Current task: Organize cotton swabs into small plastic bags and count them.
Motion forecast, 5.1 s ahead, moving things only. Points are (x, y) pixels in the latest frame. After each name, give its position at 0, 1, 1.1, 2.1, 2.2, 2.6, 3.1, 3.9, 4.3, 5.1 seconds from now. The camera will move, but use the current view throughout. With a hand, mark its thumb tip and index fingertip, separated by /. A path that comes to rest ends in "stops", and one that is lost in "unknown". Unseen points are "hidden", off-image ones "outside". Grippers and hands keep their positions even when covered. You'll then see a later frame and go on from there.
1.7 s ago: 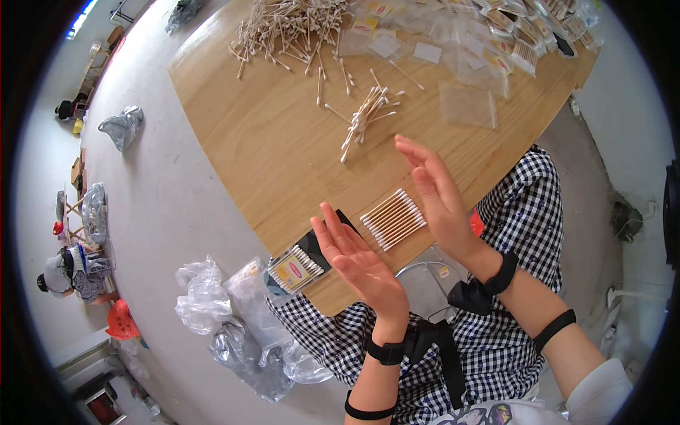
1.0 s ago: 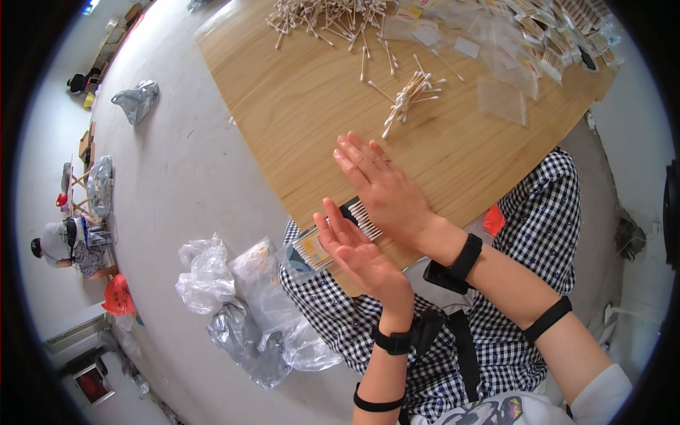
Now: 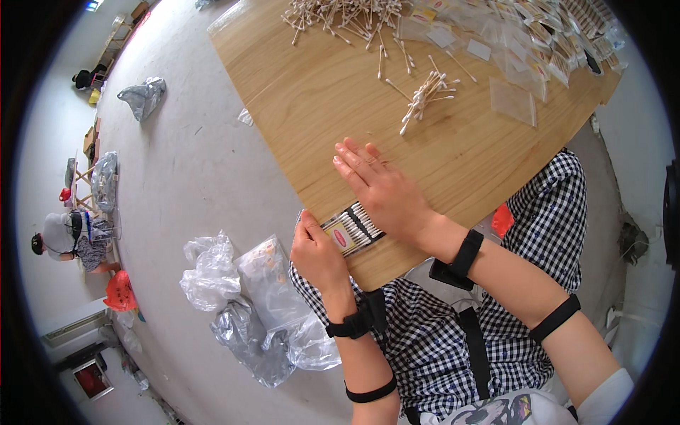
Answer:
small bunch of cotton swabs: (425, 98) (425, 98) (425, 98) (418, 139) (428, 148) (444, 149) (428, 162) (452, 135) (427, 168) (440, 181)
left hand: (306, 213)/(319, 223) (291, 228)/(315, 243) (294, 227)/(320, 246) (420, 157)/(377, 108) (426, 161)/(385, 107) (439, 180)/(417, 127) (416, 181)/(412, 167) (394, 196)/(395, 193) (420, 189)/(415, 172) (475, 214)/(427, 167)
right hand: (359, 189)/(343, 159) (365, 196)/(347, 167) (364, 201)/(346, 172) (432, 138)/(419, 123) (435, 152)/(425, 137) (454, 144)/(449, 113) (449, 153)/(441, 144) (468, 134)/(468, 134) (438, 160)/(427, 142) (483, 139)/(474, 123)

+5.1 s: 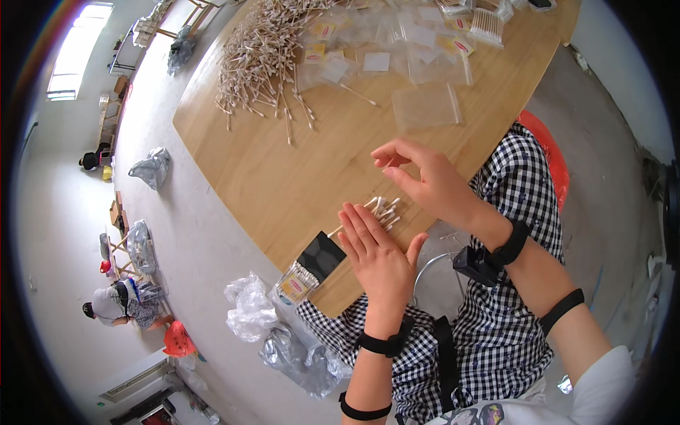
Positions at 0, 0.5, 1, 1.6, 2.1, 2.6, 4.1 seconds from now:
small bunch of cotton swabs: (374, 217) (357, 196) hidden hidden hidden (367, 205) (367, 205)
single wooden cotton swab: hidden hidden hidden (361, 192) (377, 172) (557, 144) hidden
left hand: (424, 234)/(358, 208) (397, 210)/(333, 185) unknown
right hand: (393, 171)/(382, 157) (390, 173)/(380, 160) (374, 183)/(372, 177) (374, 185)/(374, 178) (397, 162)/(392, 151) (578, 150)/(580, 150) (383, 160)/(364, 153)

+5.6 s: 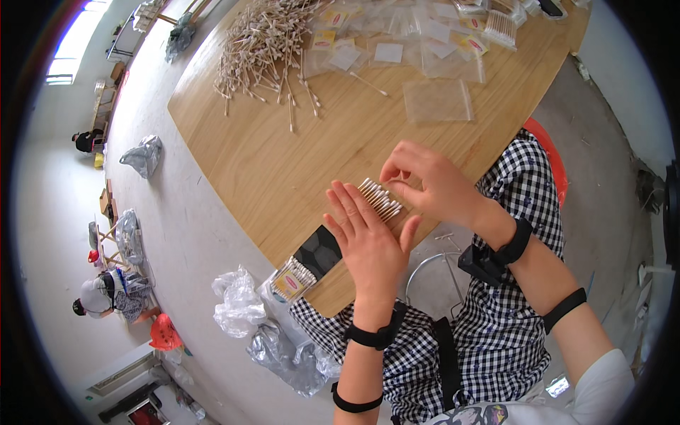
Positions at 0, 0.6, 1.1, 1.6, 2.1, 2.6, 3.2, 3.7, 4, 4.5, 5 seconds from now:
single wooden cotton swab: hidden hidden (399, 174) (568, 165) hidden hidden hidden hidden hidden hidden hidden
single wooden cotton swab: hidden hidden hidden hidden hidden hidden hidden hidden hidden (413, 148) (436, 182)
left hand: (414, 217)/(346, 185) (429, 220)/(354, 191) (430, 217)/(353, 190) (399, 259)/(330, 234) (408, 251)/(351, 222) (298, 256)/(296, 211) (423, 234)/(349, 206) (423, 228)/(352, 203) (422, 226)/(351, 201) (406, 240)/(345, 219) (380, 253)/(373, 250)
right hand: (394, 182)/(392, 174) (387, 194)/(389, 190) (431, 172)/(426, 165) (577, 166)/(574, 161) (402, 168)/(388, 157) (397, 155)/(366, 148) (398, 205)/(397, 199) (393, 206)/(391, 196) (399, 205)/(395, 194) (443, 161)/(438, 152) (431, 201)/(439, 197)

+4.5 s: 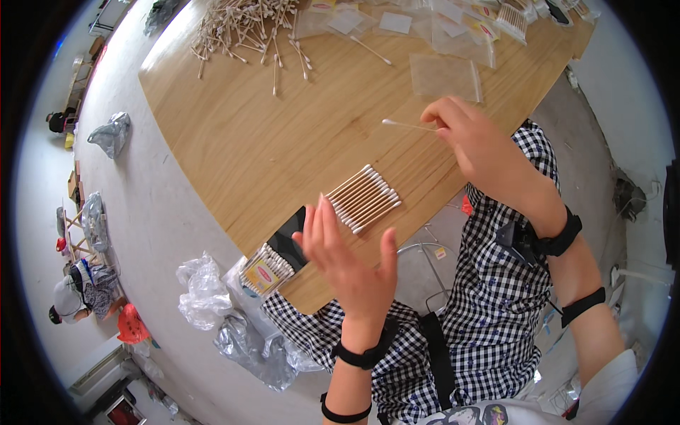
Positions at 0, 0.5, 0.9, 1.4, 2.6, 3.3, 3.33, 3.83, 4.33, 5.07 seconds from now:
single wooden cotton swab: (410, 125) (434, 164) (420, 178) (382, 253) (402, 176) (401, 178) (401, 178) (391, 289) (475, 309) (545, 174)
single wooden cotton swab: (377, 217) (377, 217) (379, 230) (381, 260) (379, 215) (378, 213) (378, 213) (378, 213) (378, 213) hidden
left hand: (397, 227)/(330, 201) (364, 242)/(357, 239) (369, 245)/(359, 242) (375, 257)/(368, 257) (364, 231)/(358, 225) (365, 212)/(359, 211) (363, 212)/(357, 212) (388, 284)/(385, 284) (448, 322)/(446, 318) (362, 266)/(314, 238)
right hand: (443, 142)/(438, 132) (427, 185)/(436, 181) (419, 198)/(426, 191) (412, 240)/(406, 233) (426, 179)/(425, 175) (428, 182)/(425, 176) (428, 182)/(425, 176) (416, 269)/(415, 260) (496, 296)/(495, 294) (561, 183)/(563, 172)

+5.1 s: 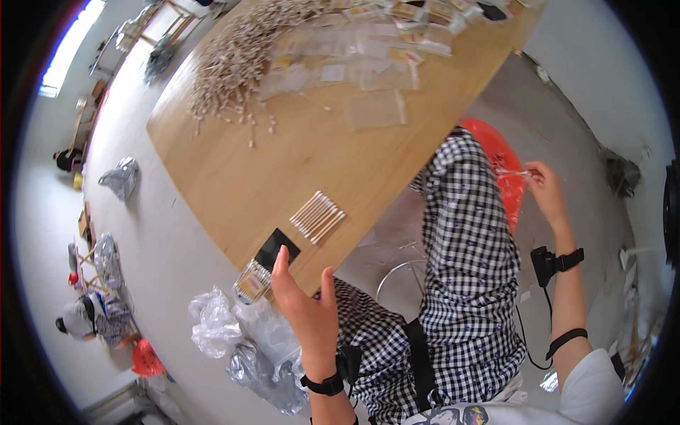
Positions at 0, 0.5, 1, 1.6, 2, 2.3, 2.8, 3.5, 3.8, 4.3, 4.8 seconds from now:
small bunch of cotton swabs: (318, 218) (318, 218) (312, 213) (334, 216) (338, 211) (342, 210) (330, 212) (316, 199) (315, 202) hidden hidden
single wooden cotton swab: (314, 101) (314, 101) (314, 101) (314, 101) (293, 108) hidden hidden hidden hidden hidden hidden
left hand: (330, 272)/(288, 249) (330, 247)/(279, 218) (270, 243)/(267, 214) (377, 225)/(317, 206) (380, 219)/(323, 200) (383, 219)/(328, 199) (375, 217)/(309, 201) (362, 208)/(299, 188) (359, 210)/(296, 190) unknown
right hand: (531, 177)/(530, 165) (444, 142)/(441, 106) (332, 187)/(320, 172) (341, 140)/(336, 118) (301, 119)/(304, 106) (262, 116)/(271, 95) (315, 200)/(310, 193) (338, 185)/(324, 177) (331, 194)/(323, 189) (345, 168)/(346, 165) (331, 178)/(328, 174)

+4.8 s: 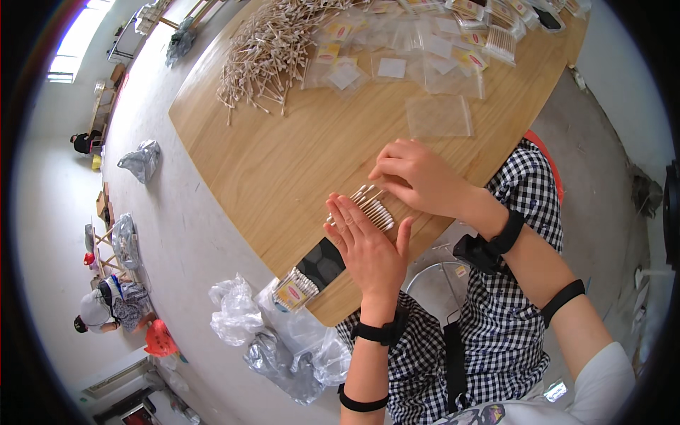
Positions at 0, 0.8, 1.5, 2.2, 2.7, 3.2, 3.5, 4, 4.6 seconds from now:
right hand: (385, 186)/(382, 181) (376, 190)/(371, 188) (391, 153)/(374, 145) (394, 175)/(361, 169) (378, 188)/(356, 176) (371, 205)/(372, 201) (371, 197)/(370, 188) (565, 155)/(568, 152) (534, 190)/(530, 172)

